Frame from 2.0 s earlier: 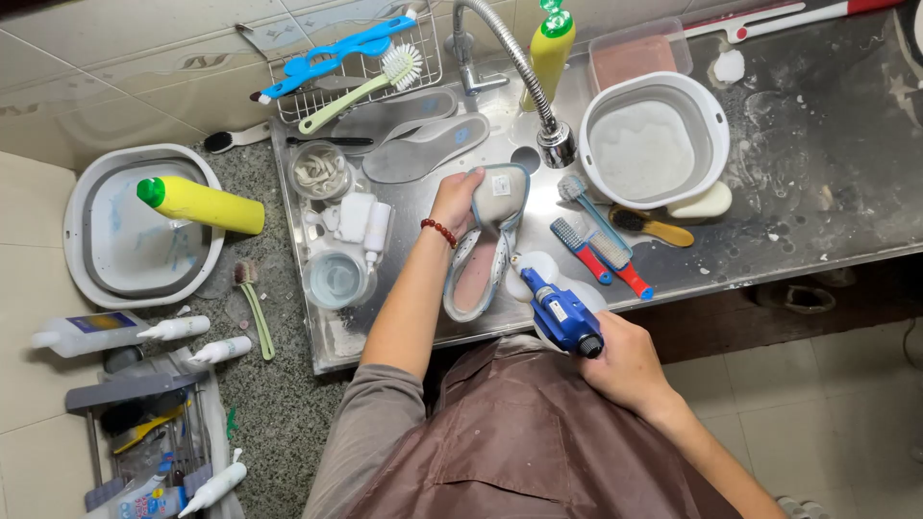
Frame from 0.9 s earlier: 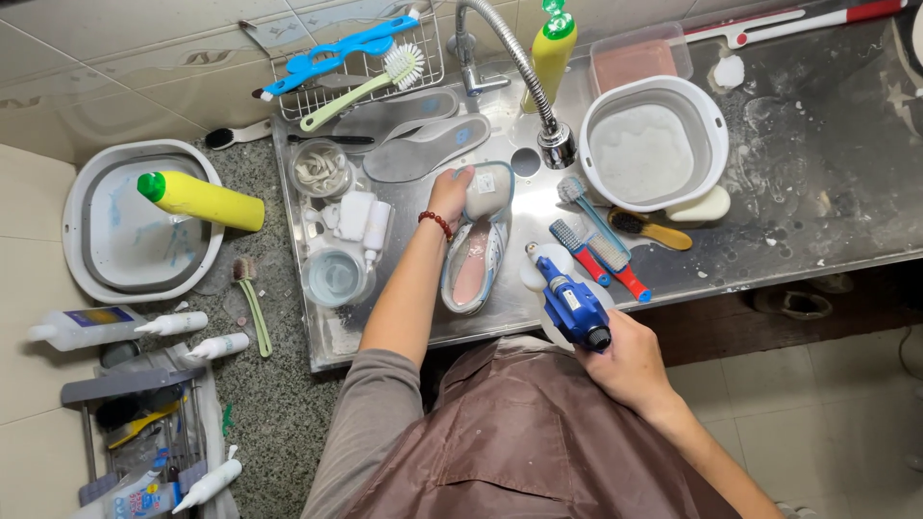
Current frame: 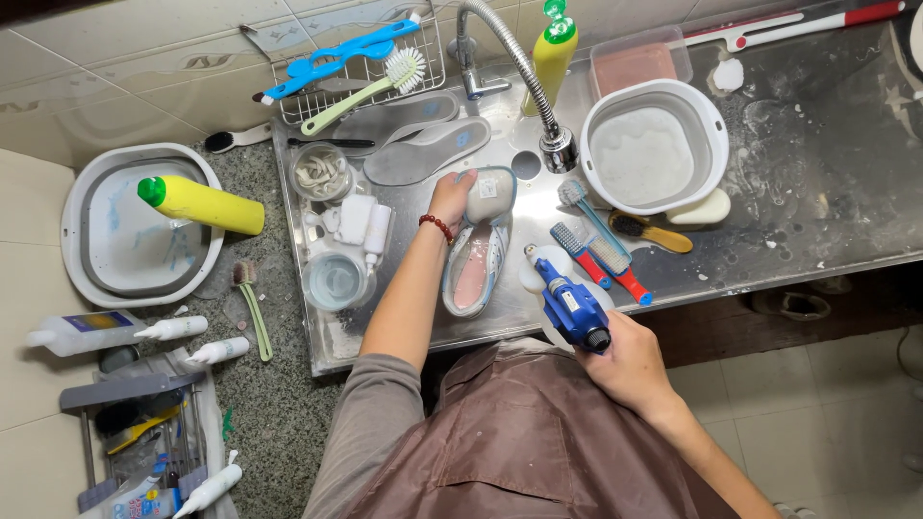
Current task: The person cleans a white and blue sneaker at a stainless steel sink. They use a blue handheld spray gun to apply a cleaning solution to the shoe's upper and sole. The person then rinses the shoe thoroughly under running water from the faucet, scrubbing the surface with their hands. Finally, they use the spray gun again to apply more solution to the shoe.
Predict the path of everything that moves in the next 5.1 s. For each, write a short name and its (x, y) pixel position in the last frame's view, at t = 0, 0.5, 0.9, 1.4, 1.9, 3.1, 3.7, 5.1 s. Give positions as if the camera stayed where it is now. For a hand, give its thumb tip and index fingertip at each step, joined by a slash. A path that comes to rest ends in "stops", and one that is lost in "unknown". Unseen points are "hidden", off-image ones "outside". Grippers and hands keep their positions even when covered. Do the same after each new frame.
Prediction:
white and blue sneaker: (479, 241) (478, 242) (479, 241) (478, 245) (492, 232) (507, 273) (504, 256) (500, 255)
blue handheld spray gun: (573, 307) (570, 309) (570, 308) (596, 293) (629, 277) (651, 293) (634, 281) (690, 305)
left hand: (473, 171)/(478, 179) (471, 170)/(478, 177) (472, 170)/(479, 177) (477, 215)/(479, 201) (490, 239)/(487, 244) (495, 295)/(496, 265) (491, 227)/(481, 232) (494, 253)/(483, 238)
right hand: (579, 346)/(589, 327) (579, 348)/(586, 330) (580, 348)/(588, 330) (600, 339)/(606, 314) (638, 323)/(639, 303) (690, 331)/(677, 308) (666, 323)/(658, 294) (695, 356)/(697, 336)

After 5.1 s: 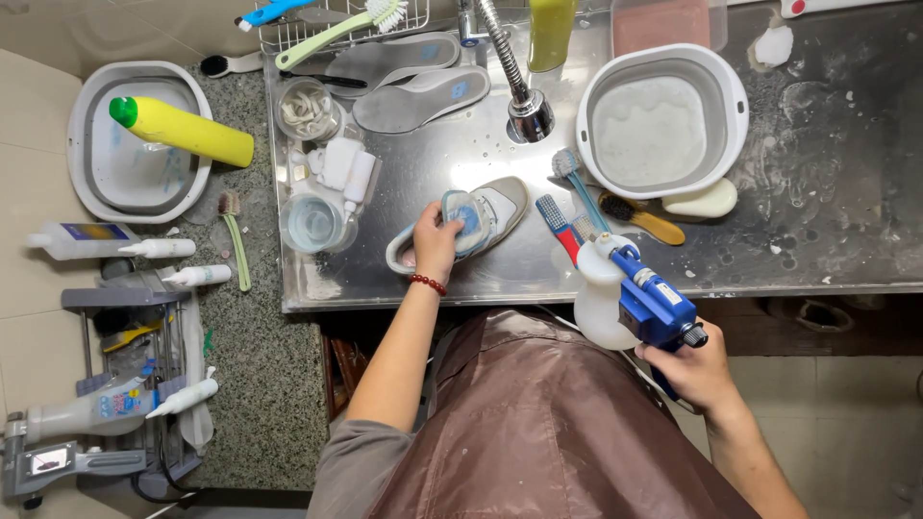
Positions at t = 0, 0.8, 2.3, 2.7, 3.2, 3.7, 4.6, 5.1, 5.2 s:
blue handheld spray gun: (646, 300) (562, 294) (551, 287) (549, 286) (545, 287) (539, 287) (553, 279) stops
left hand: (464, 220)/(456, 203) (439, 219)/(456, 208) (442, 220)/(461, 211) (444, 221)/(462, 212) (444, 221)/(464, 213) (448, 228)/(465, 213) (464, 246)/(471, 221) stops
right hand: (641, 351)/(646, 331) (581, 341)/(575, 311) (574, 334)/(564, 305) (573, 332)/(563, 306) (568, 332)/(556, 305) (566, 333)/(556, 308) (578, 328)/(575, 301) stops

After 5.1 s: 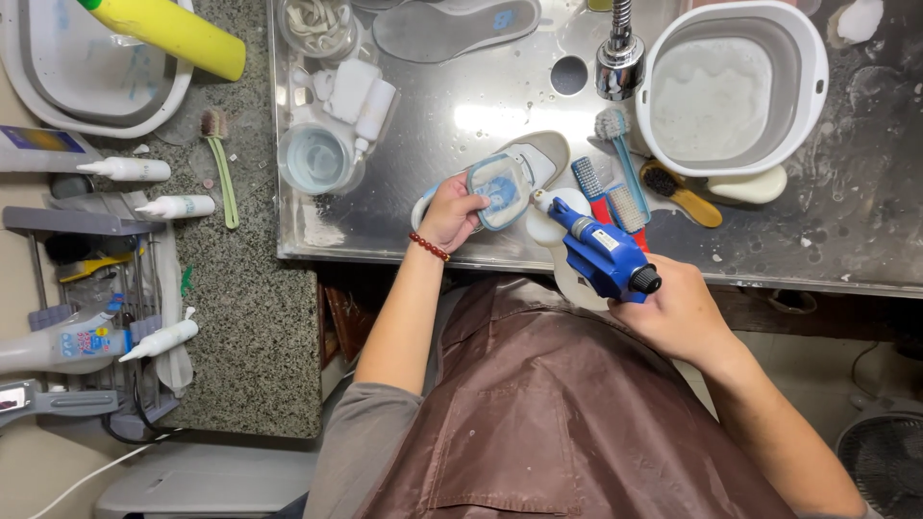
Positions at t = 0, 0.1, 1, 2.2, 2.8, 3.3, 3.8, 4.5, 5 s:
white and blue sneaker: (500, 186) (500, 187) (489, 155) (452, 173) (481, 175) (481, 175) (492, 168) (492, 168) (489, 176)
blue handheld spray gun: (603, 254) (603, 253) (598, 248) (20, 511) (133, 449) (171, 414) stops
flexible chrome faucet: (620, 36) (620, 36) (620, 36) (620, 36) (620, 36) (620, 36) outside outside outside
left hand: (487, 201)/(498, 170) (488, 200)/(499, 171) (473, 154)/(470, 123) (221, 352)/(195, 367) (213, 339)/(181, 340) (260, 357)/(268, 358) (470, 155)/(449, 140) (490, 121)/(486, 104) (494, 122)/(503, 118)
right hand: (613, 306)/(615, 277) (615, 307)/(617, 283) (610, 300)/(608, 271) (459, 135)/(460, 103) outside (586, 80)/(555, 93) (600, 72)/(605, 24) (508, 151)/(518, 118) (529, 124)/(517, 126)

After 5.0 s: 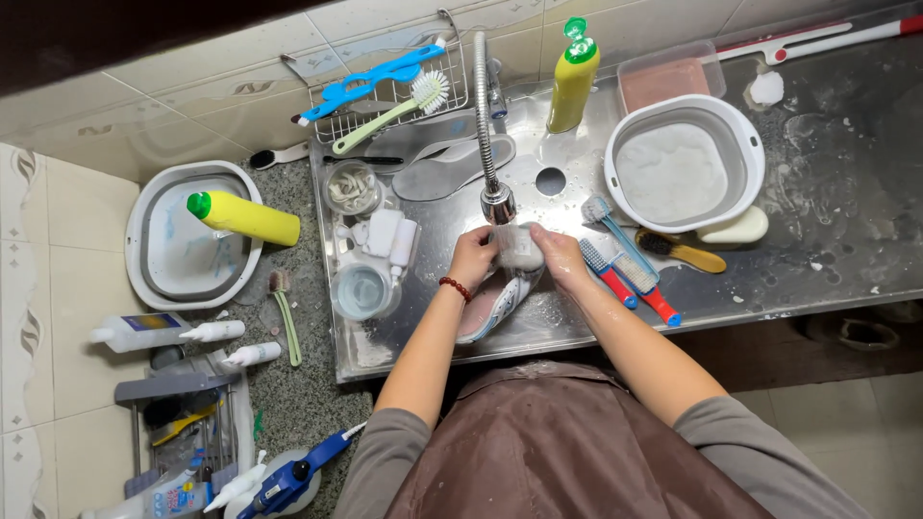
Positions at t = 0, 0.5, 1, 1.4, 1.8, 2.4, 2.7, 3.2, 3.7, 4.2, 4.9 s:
white and blue sneaker: (506, 281) (503, 286) (517, 258) (539, 272) (543, 285) (544, 284) (542, 282) (534, 293) (529, 300) (538, 285) (539, 282)
left hand: (501, 238)/(507, 234) (507, 248)/(511, 235) (503, 211)/(509, 207) (497, 213)/(505, 212) (495, 236)/(508, 229) (503, 232)/(506, 225) (508, 247)/(500, 236) (507, 232)/(505, 232) (505, 231)/(505, 222) (502, 236)/(496, 229) (511, 249)/(509, 245)
right hand: (529, 234)/(520, 238) (527, 220)/(518, 222) (502, 281)/(538, 245) (547, 256)/(535, 233) (481, 202)/(479, 178) (532, 209)/(531, 202) (523, 235)/(524, 233) (518, 211)/(506, 211) (505, 223)/(502, 228) (516, 238)/(521, 238) (528, 229)/(520, 226)

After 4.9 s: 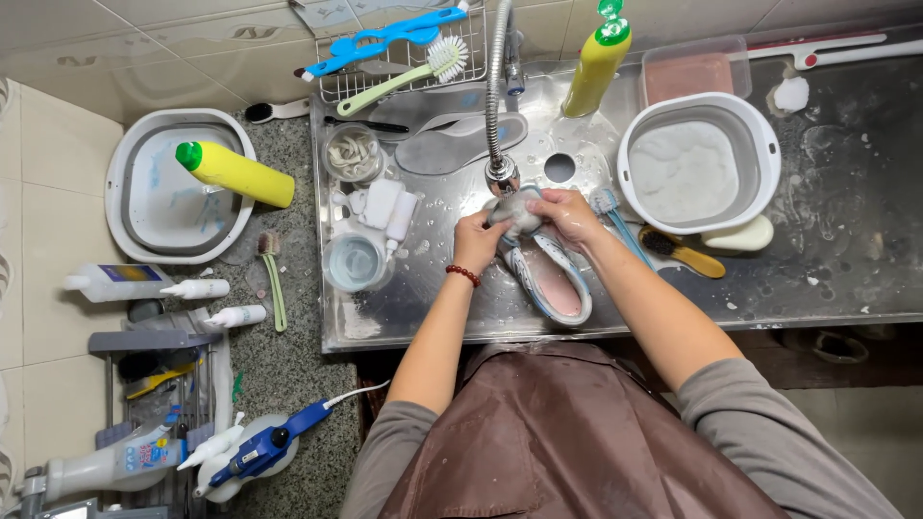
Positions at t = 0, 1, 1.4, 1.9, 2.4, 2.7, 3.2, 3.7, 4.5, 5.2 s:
white and blue sneaker: (537, 258) (531, 280) (535, 263) (548, 255) (542, 230) (526, 229) (498, 218) (503, 208) (491, 200) (471, 206)
left hand: (511, 223)/(510, 218) (496, 190)/(502, 197) (475, 209)/(475, 197) (489, 195)/(504, 185) (489, 155)/(499, 148) (507, 210)/(496, 188) (490, 213)/(459, 179) (479, 212)/(466, 179) (482, 207)/(463, 180) (458, 226)/(452, 207)
right hand: (531, 203)/(522, 200) (495, 189)/(504, 199) (530, 177)/(520, 184) (607, 207)/(603, 216) (581, 254)/(579, 234) (545, 250)/(534, 238) (529, 222)/(510, 226) (533, 204)/(514, 212) (516, 214)/(504, 214) (523, 235)/(508, 231)

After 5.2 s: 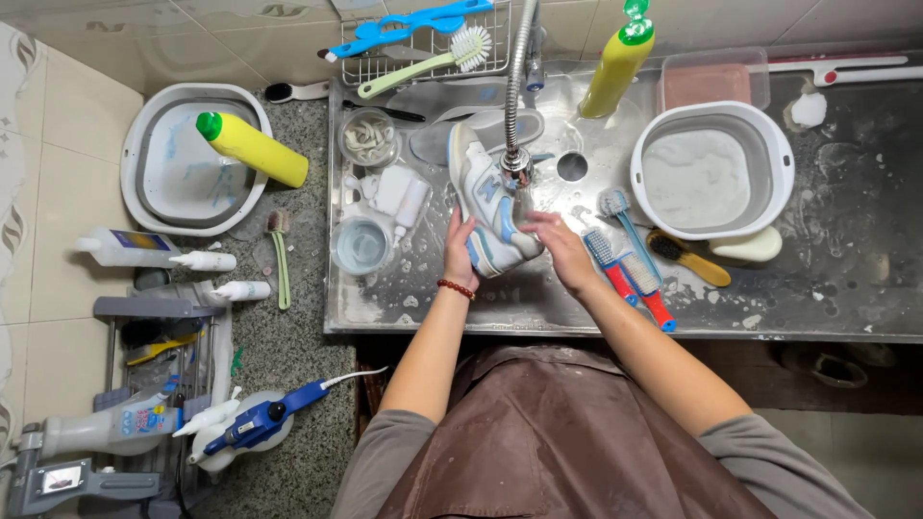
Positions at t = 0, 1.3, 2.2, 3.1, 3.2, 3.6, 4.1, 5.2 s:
white and blue sneaker: (487, 199) (478, 168) (502, 167) (497, 180) (503, 186) (562, 204) (576, 205) (582, 184)
left hand: (473, 218)/(467, 199) (492, 223)/(475, 191) (499, 223)/(467, 177) (490, 230)/(478, 192) (489, 232)/(478, 197) (523, 218)/(529, 216) (538, 209)/(529, 207) (540, 206)/(533, 202)
right hand: (538, 231)/(523, 226) (520, 207)/(530, 217) (503, 250)/(507, 252) (536, 198)/(540, 203) (524, 201)/(534, 180) (582, 150)/(585, 147) (601, 144)/(616, 136) (599, 153)/(649, 118)

